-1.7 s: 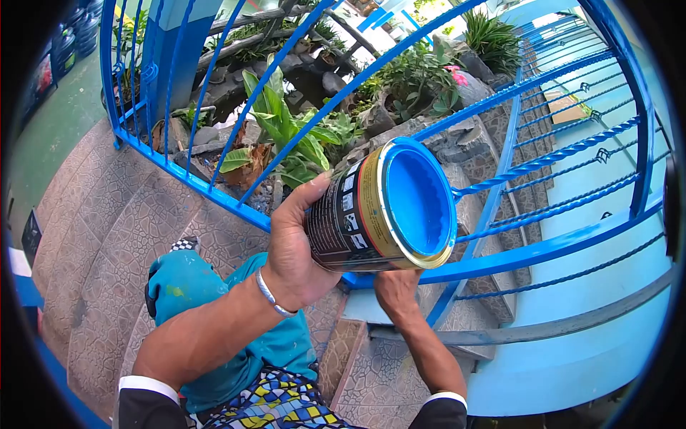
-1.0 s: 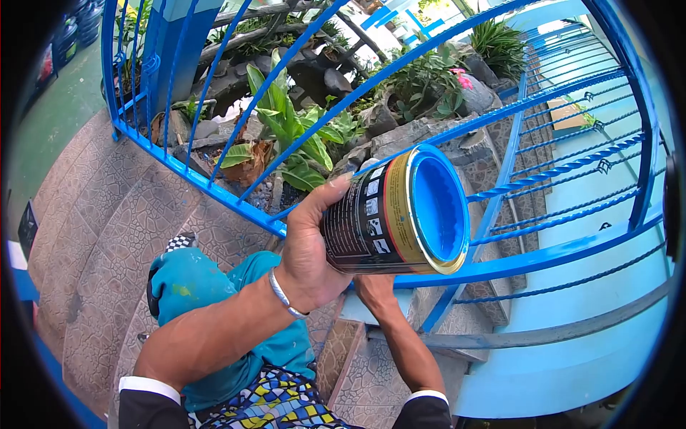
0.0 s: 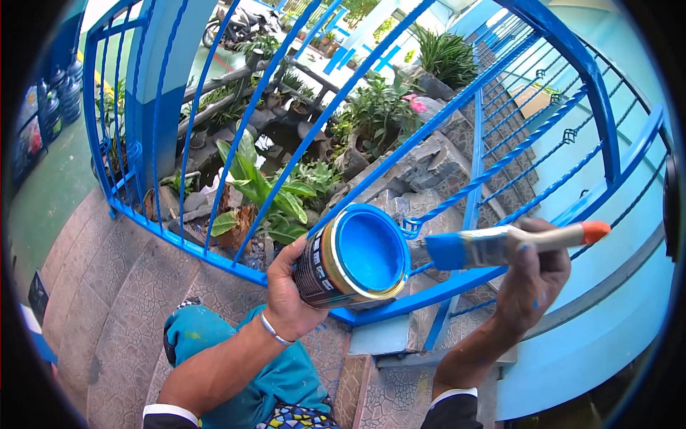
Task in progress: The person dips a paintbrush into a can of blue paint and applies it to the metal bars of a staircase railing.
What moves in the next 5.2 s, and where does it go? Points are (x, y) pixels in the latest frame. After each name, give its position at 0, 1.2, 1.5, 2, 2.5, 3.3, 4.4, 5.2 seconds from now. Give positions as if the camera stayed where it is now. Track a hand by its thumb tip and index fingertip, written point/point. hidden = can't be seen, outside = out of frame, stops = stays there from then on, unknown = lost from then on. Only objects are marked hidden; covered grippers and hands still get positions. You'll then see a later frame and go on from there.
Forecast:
open can of blue paint: (352, 258) (356, 262) (352, 260) (332, 254) (318, 249) (313, 255) stops
paintbrush with orange-tipped handle: (514, 242) (487, 217) (471, 286) (411, 295) (368, 299) hidden (309, 301) hidden
left hand: (296, 236)/(335, 231) (305, 239)/(342, 234) (301, 237)/(337, 231) (287, 230)/(317, 227) (278, 226)/(306, 221) stops
right hand: (527, 249)/(525, 219) (487, 205)/(492, 198) (456, 301)/(470, 280) (402, 306)/(402, 294) (315, 296)/(303, 284) (356, 294)/(345, 282) (318, 304)/(313, 291) (319, 325)/(314, 312)

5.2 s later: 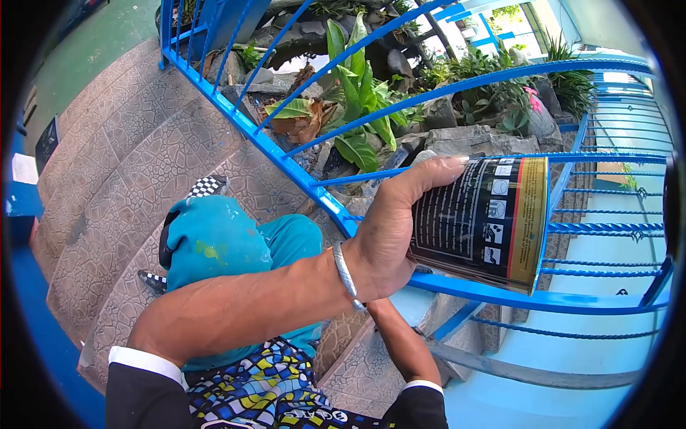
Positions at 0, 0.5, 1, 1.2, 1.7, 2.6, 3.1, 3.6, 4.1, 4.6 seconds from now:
open can of blue paint: (479, 221) (485, 223) (497, 220) (504, 221) (490, 209) (489, 210) (491, 214) (484, 212) (486, 219) (487, 222)
paintbrush with orange-tipped handle: hidden hidden (380, 276) (377, 273) (376, 275) (379, 260) (399, 266) hidden hidden hidden
left hand: (451, 160)/(482, 173) (445, 156)/(480, 169) (457, 154)/(486, 170) (448, 158)/(497, 180) (436, 153)/(474, 166) (440, 153)/(477, 162) (447, 152)/(477, 165) (449, 153)/(483, 163) (456, 157)/(492, 169) (455, 161)/(490, 172)
right hand: (348, 263)/(350, 248) (362, 265)/(366, 253) (377, 272)/(383, 266) (372, 270)/(380, 264) (372, 270)/(380, 265) (375, 260)/(382, 248) (391, 260)/(397, 252) (346, 266)/(348, 259) (343, 258)/(345, 249) (347, 254)/(349, 246)

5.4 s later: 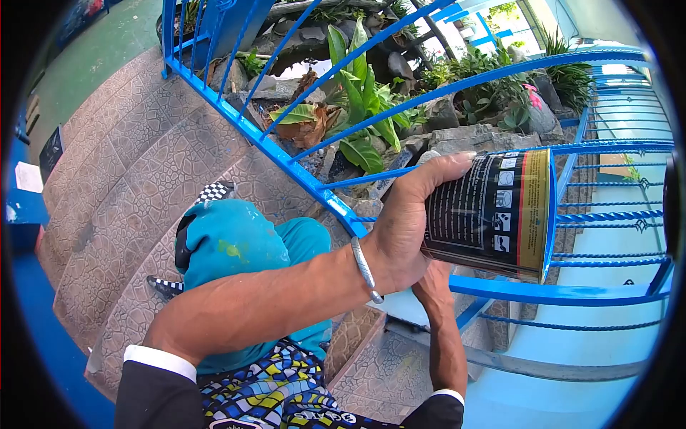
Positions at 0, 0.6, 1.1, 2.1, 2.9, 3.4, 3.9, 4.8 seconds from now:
open can of blue paint: (490, 213) (503, 202) (503, 198) (467, 179) (502, 203) (500, 206) (499, 208) (498, 213)
paintbrush with orange-tipped handle: hidden (419, 267) (400, 281) (500, 310) (444, 288) (439, 289) (423, 286) (405, 280)
left hand: (462, 152)/(488, 167) (459, 146)/(489, 159) (449, 140)/(486, 152) (442, 140)/(469, 158) (460, 150)/(493, 162) (459, 149)/(491, 164) (460, 151)/(491, 169) (465, 158)/(492, 172)
right hand: (410, 250)/(412, 238) (417, 268)/(422, 261) (392, 283)/(396, 275) (494, 307)/(502, 309) (433, 288)/(443, 283) (427, 290)/(439, 284) (410, 286)/(424, 282) (392, 283)/(400, 276)

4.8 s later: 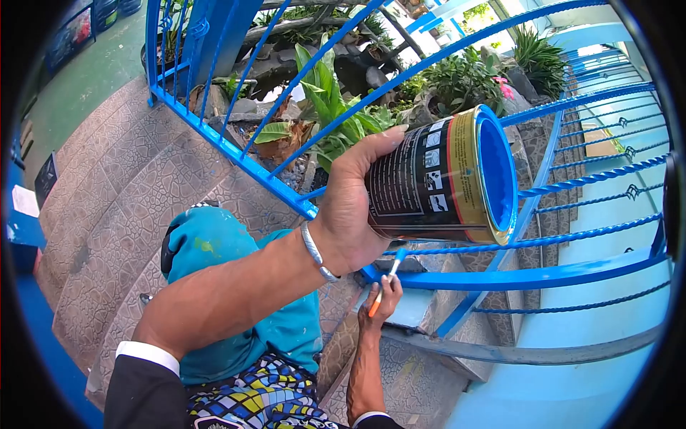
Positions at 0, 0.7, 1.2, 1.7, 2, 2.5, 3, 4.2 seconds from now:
open can of blue paint: (442, 179) (431, 176) (433, 179) (431, 176) (431, 177) (427, 176) stops
left hand: (395, 131)/(428, 141) (391, 124)/(427, 132) (392, 126)/(434, 133) (388, 123)/(432, 127) (390, 122)/(431, 130) (389, 120)/(431, 129) (388, 116)/(433, 127) (383, 111)/(421, 126)
right hand: (375, 285)/(383, 277) (384, 275)/(388, 267) (354, 277)/(372, 268) (365, 268)/(386, 258) (359, 268)/(379, 255) (400, 261)/(398, 253) (346, 243)/(344, 230) (384, 253)/(389, 240)

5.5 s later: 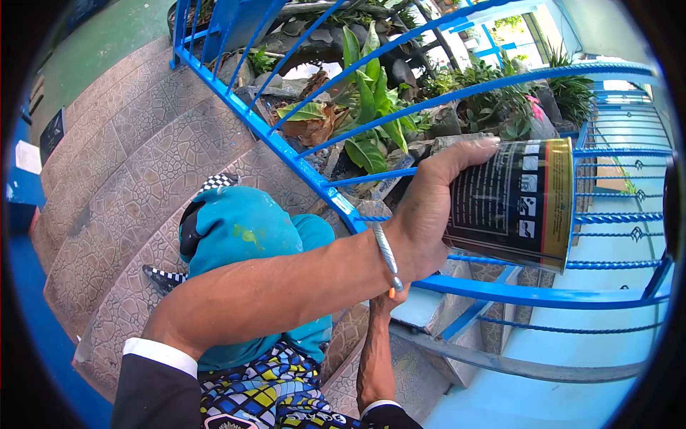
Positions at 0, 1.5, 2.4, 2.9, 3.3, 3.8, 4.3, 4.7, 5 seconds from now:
open can of blue paint: (509, 202) (495, 187) (493, 229) (491, 226) (486, 224) (493, 228) (489, 229) (481, 236) (457, 243)
paintbrush with orange-tipped handle: (392, 292) (405, 296) (415, 290) (421, 292) (410, 282) (396, 281) (445, 298) (464, 306) (482, 304)
left hand: (484, 141)/(512, 153) (464, 139)/(493, 165) (506, 225)/(492, 221) (501, 220)/(490, 221) (498, 220)/(484, 219) (503, 223)/(491, 226) (502, 225)/(484, 228) (494, 230)/(478, 234) (466, 230)/(462, 242)
right hand: (383, 270)/(392, 266) (410, 293)/(409, 291) (418, 292)/(417, 285) (425, 295)/(423, 287) (416, 283)/(411, 275) (400, 285)/(399, 278) (447, 299)/(447, 291) (463, 307)/(468, 300) (480, 305)/(485, 299)

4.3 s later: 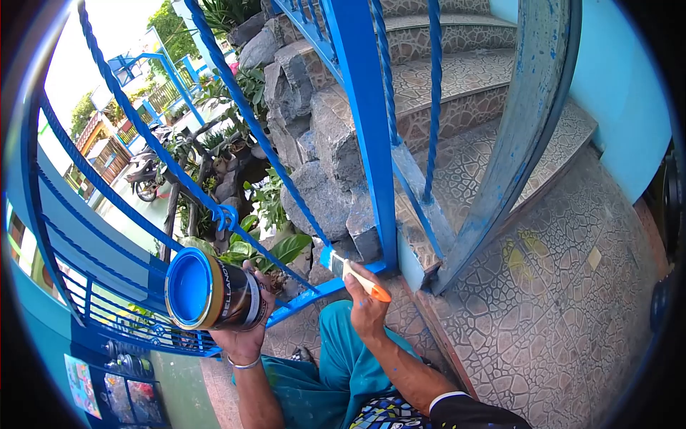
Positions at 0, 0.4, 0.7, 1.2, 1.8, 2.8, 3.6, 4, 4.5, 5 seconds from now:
open can of blue paint: (213, 292) (213, 307) (227, 318) (231, 320) (232, 321) (250, 305) (260, 306) (257, 306) (237, 313) (230, 314)
paintbrush with orange-tipped handle: (354, 273) (351, 267) (345, 249) (316, 251) (341, 210) (226, 263) (212, 252) (270, 218) hidden hidden
left hand: (195, 299)/(238, 264) (196, 311)/(238, 277) (210, 320)/(249, 290) (216, 322)/(250, 294) (215, 323)/(243, 296) (214, 312)/(244, 282) (227, 313)/(253, 284) (227, 309)/(254, 285) (212, 317)/(236, 294) (208, 321)/(229, 299)
right hand: (349, 276)/(350, 264) (347, 273)/(347, 257) (339, 257)/(341, 241) (308, 265)/(311, 246) (349, 221)/(357, 209) (218, 272)/(226, 221) (201, 260)/(209, 240) (260, 210)/(273, 191) unknown

